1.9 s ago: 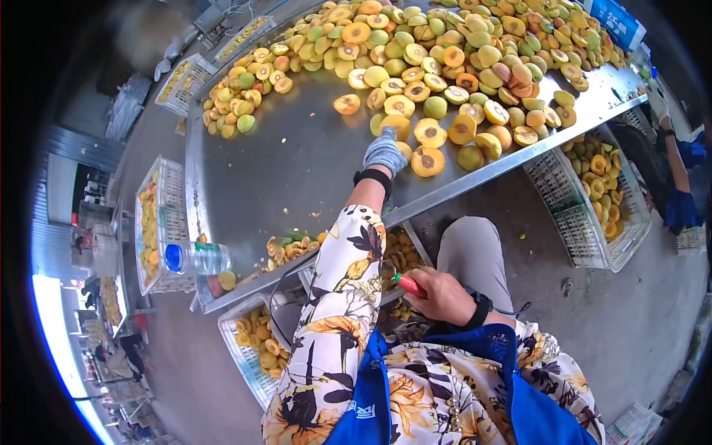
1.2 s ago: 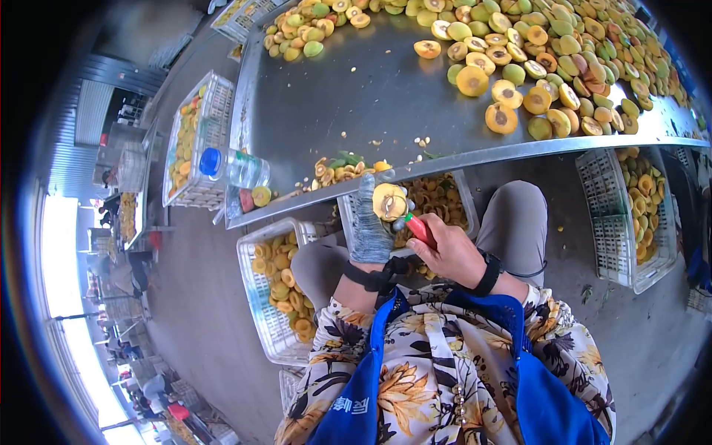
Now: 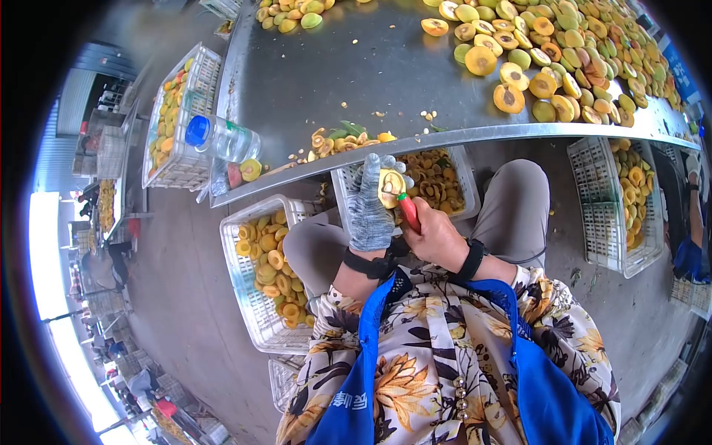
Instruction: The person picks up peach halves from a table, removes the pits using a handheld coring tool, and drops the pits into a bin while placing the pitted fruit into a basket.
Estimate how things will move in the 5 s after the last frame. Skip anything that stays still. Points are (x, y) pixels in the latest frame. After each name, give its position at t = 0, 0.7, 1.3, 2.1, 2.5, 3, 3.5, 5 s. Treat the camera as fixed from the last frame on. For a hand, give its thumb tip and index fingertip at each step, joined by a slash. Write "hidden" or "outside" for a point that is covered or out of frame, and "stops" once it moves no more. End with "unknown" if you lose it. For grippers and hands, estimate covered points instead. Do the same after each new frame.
red-handled coring tool: (407, 209) (401, 219) (408, 211) (407, 224) (397, 217) (399, 213) (402, 219) (400, 209)
yellow peach half: (390, 188) (378, 202) (391, 189) (388, 203) (383, 192) (379, 189) (394, 189) (287, 215)
left hand: (373, 161)/(388, 165) (372, 169)/(384, 175) (370, 165)/(388, 164) (390, 165)/(400, 172) (366, 160)/(385, 167) (354, 164)/(367, 162) (378, 166)/(393, 171) (276, 223)/(281, 217)
right hand: (407, 227)/(411, 212) (400, 244)/(393, 234) (404, 232)/(411, 219) (410, 242)/(407, 226) (390, 237)/(395, 222) (396, 228)/(408, 219) (399, 238)/(406, 226) (404, 223)/(407, 214)

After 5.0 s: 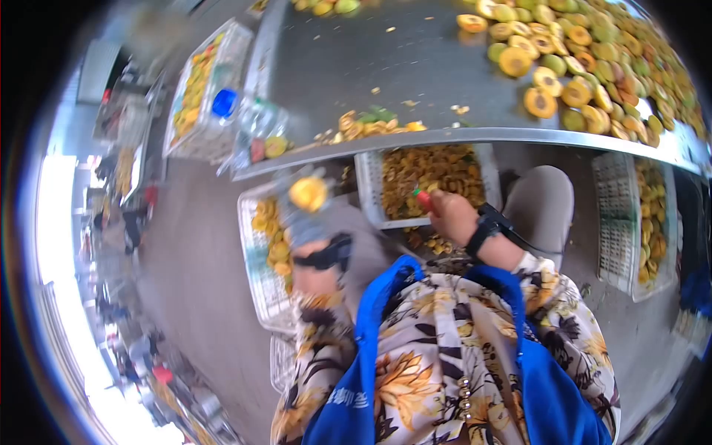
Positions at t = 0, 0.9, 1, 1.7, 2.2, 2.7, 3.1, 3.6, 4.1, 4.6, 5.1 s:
red-handled coring tool: (423, 199) (553, 189) (555, 183) (408, 216) (365, 248) (374, 257) (402, 225) (425, 225) (418, 239) (407, 242) (399, 248)
yellow peach half: (540, 102) (551, 106) (552, 106) hidden hidden (359, 278) (378, 218) (403, 210) (407, 222) (394, 223) (388, 226)
left hand: (296, 200)/(302, 195) (558, 92)/(542, 90) (559, 96)/(547, 89) (400, 202)/(406, 197) (354, 244)/(360, 235) (334, 235)/(362, 233) (352, 202)/(376, 195) (387, 196)/(394, 182) (402, 198)/(411, 192) (382, 195)/(394, 193) (379, 202)/(385, 198)
right hand: (426, 214)/(429, 205) (536, 198)/(543, 179) (540, 192)/(548, 172) (406, 235)/(417, 214) (368, 259)/(372, 249) (370, 286)/(371, 255) (395, 242)/(403, 217) (421, 242)/(433, 230) (418, 253)/(423, 244) (409, 261)/(410, 253) (402, 273)/(398, 263)

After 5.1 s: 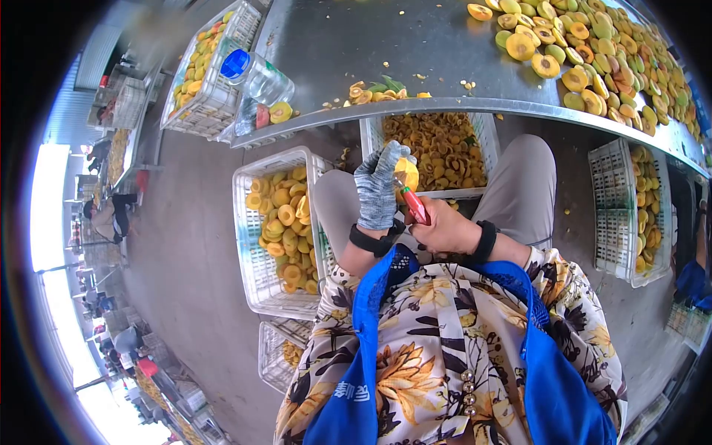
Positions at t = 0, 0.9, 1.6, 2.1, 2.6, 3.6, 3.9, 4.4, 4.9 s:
red-handled coring tool: (413, 204) (354, 233) (355, 230) (359, 231) (361, 231) (416, 210) (419, 207) (412, 205) (427, 177)
yellow peach half: (405, 175) (336, 215) (334, 216) (340, 211) (333, 216) (408, 189) (409, 184) (408, 180) (308, 201)
left hand: (396, 151)/(401, 150) (316, 195)/(328, 197) (313, 197)/(321, 198) (322, 193)/(330, 193) (334, 217)/(323, 198) (402, 165)/(412, 163) (397, 162)/(406, 159) (394, 151)/(408, 157) (290, 191)/(297, 182)
right hand: (415, 230)/(411, 220) (362, 253)/(355, 247) (356, 247)/(349, 241) (362, 250)/(354, 243) (367, 251)/(354, 245) (418, 230)/(417, 218) (424, 233)/(418, 228) (414, 238)/(403, 230) (430, 184)/(429, 176)

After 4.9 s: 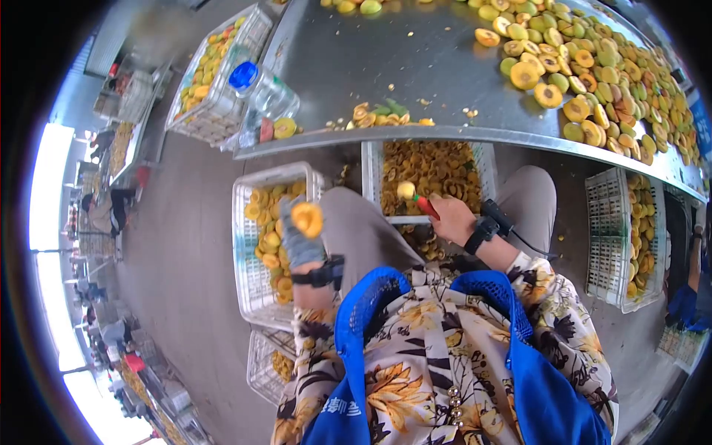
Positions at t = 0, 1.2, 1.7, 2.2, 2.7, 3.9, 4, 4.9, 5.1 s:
red-handled coring tool: (424, 205) (613, 176) (619, 112) (608, 110) (547, 47) (501, 7) (500, 20) (516, 43) (496, 55)
bunch of peach halves: hidden (554, 99) (554, 99) (554, 88) (526, 83) (506, 70) (505, 56) (490, 104) (463, 109)
left hand: (289, 209)/(297, 200) (396, 128)/(387, 121) (443, 57)/(437, 45) (526, 47)/(508, 34) (452, 32)/(452, 34) (439, 24)/(439, 22) (438, 19)/(435, 14) (498, 40)/(493, 35) (476, 52)/(473, 48)
right hand: (426, 212)/(426, 203) (600, 179)/(611, 170) (615, 119)/(621, 121) (604, 114)/(608, 113) (546, 54)/(549, 44) (503, 12)/(508, 10) (503, 21)/(508, 18) (515, 46)/(520, 46) (496, 61)/(498, 58)

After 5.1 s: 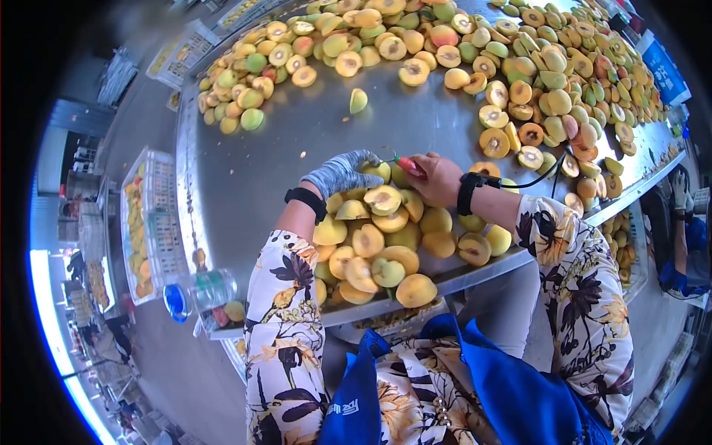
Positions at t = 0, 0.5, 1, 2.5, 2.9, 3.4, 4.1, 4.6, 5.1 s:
red-handled coring tool: (407, 165) (397, 222) (444, 362) (385, 391) (374, 404) (395, 339) (396, 359) (374, 373) (372, 384)
yellow peach half: (416, 290) (396, 298) (369, 350) (372, 363) (369, 357) (292, 374) hidden hidden hidden
yellow peach half: hidden (277, 305) (277, 305) (277, 305) (277, 305) (277, 305) (271, 310) (348, 392) (351, 379)
bunch of peach halves: (389, 231) (350, 251) (343, 233) stops
left hand: (380, 183)/(376, 163) (398, 316)/(395, 275) (346, 374)/(374, 357) (365, 378)/(372, 366) (349, 375)/(360, 361) (277, 383)/(279, 373) (288, 315)/(257, 302) (360, 396)/(325, 377) (326, 375)/(338, 365)
right hand: (409, 179)/(411, 166) (393, 243)/(400, 219) (434, 376)/(447, 350) (393, 401)/(391, 396) (380, 415)/(374, 412) (391, 351)/(395, 345) (392, 370)/(393, 361) (364, 386)/(366, 375) (371, 392)/(375, 378)

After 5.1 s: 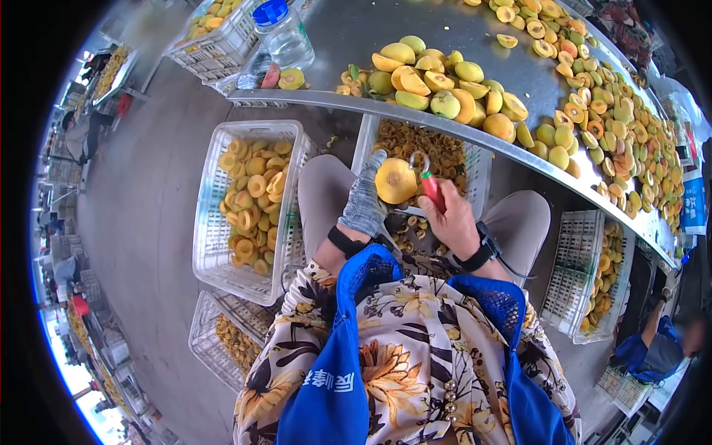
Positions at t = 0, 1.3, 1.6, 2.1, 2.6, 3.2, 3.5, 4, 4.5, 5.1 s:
red-handled coring tool: (431, 188) (449, 178) (451, 186) (436, 209) (458, 154) (431, 195) (434, 199) (420, 192) (414, 204) (411, 208)
yellow peach half: hidden hidden hidden (408, 72) (428, 155) (416, 164) (434, 169) (411, 168) (417, 176) (410, 182)
left hand: (378, 155)/(393, 159) (380, 153)/(389, 152) (268, 146)/(262, 141) (424, 76)/(404, 66) (422, 141)/(419, 136) (403, 144)/(413, 141) (426, 156)/(429, 144) (403, 145)/(413, 146) (411, 157)/(417, 152) (409, 160)/(418, 161)
right hand: (422, 198)/(437, 184) (444, 198)/(435, 195) (439, 197)/(447, 201) (430, 219)/(437, 210) (434, 161)/(451, 141) (419, 209)/(435, 199) (422, 213)/(436, 205) (417, 209)/(426, 198) (412, 219)/(417, 208) (403, 234)/(399, 223)

